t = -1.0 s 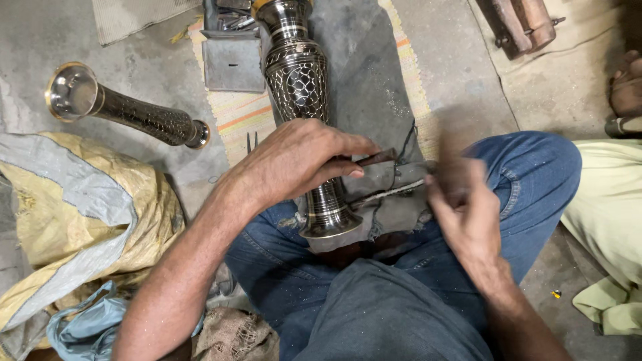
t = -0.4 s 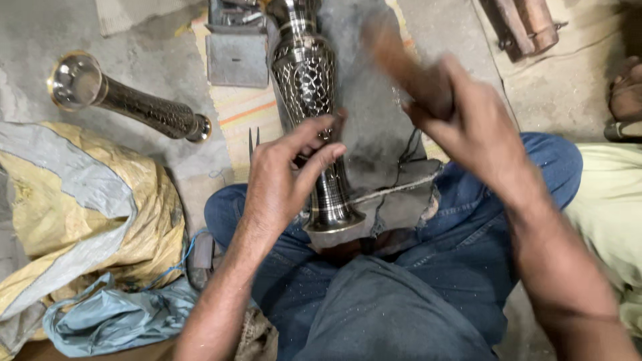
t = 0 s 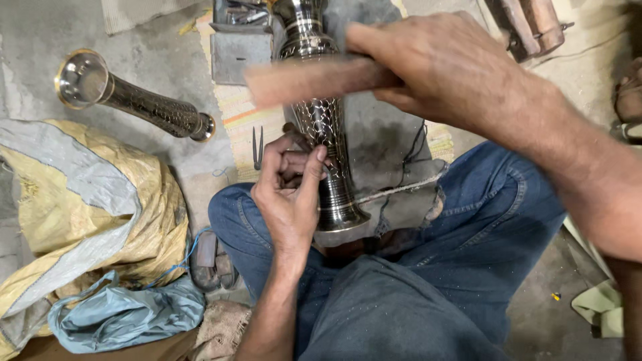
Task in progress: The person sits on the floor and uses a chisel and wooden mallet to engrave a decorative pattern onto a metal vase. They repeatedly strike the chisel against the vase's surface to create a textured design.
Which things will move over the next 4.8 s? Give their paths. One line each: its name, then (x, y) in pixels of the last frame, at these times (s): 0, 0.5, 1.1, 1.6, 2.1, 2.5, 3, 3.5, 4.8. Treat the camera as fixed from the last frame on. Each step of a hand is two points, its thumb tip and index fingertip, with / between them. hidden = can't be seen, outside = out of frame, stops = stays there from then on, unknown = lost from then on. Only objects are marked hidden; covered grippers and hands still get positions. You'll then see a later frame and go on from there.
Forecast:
small metal chisel: (304, 144) (300, 152) hidden hidden (357, 137) (355, 134) (302, 137) (289, 160) (294, 132)
wooden stick mallet: (361, 74) (347, 92) (369, 102) (384, 88) (475, 94) (448, 114) (376, 70) (298, 105) (372, 68)
left hand: (320, 152)/(300, 137) (319, 155)/(304, 162) (323, 159)/(306, 157) (322, 148)/(307, 144) (354, 158)/(363, 127) (351, 156)/(355, 123) (314, 142)/(301, 123) (303, 156)/(284, 169) (311, 140)/(303, 120)
right hand: (380, 91)/(370, 55) (364, 93)/(346, 64) (373, 82)/(372, 63) (400, 83)/(398, 57) (430, 107)/(458, 95) (432, 118)/(452, 107) (381, 74)/(373, 48) (306, 80)/(280, 65) (382, 81)/(384, 46)

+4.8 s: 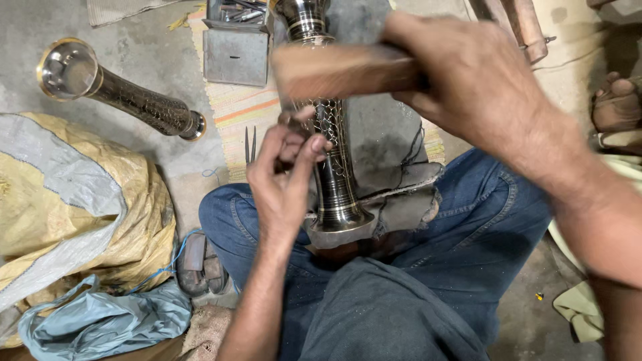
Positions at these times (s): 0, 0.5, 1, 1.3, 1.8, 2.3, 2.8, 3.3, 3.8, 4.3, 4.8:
small metal chisel: (303, 131) (371, 125) (375, 140) (353, 124) (308, 127) (293, 146) (292, 151) (299, 138) (314, 132) (326, 123) (284, 169)
wooden stick mallet: (386, 70) (447, 108) (449, 134) (432, 108) (367, 52) (315, 73) (319, 80) (335, 64) (367, 63) (393, 46) (381, 243)
left hand: (320, 140)/(312, 120) (367, 146)/(371, 110) (364, 159)/(377, 131) (351, 147)/(350, 110) (320, 135)/(305, 116) (308, 149)/(291, 145) (308, 149)/(288, 151) (316, 141)/(301, 140) (325, 138)/(305, 128) (337, 137)/(318, 120) (296, 165)/(284, 156)
right hand: (395, 84)/(401, 49) (425, 119)/(443, 95) (445, 130)/(458, 115) (425, 110)/(444, 95) (374, 72)/(374, 39) (325, 80)/(309, 44) (326, 66)/(310, 49) (336, 58)/(338, 33) (366, 62)/(358, 35) (395, 78)/(393, 41) (387, 232)/(366, 212)

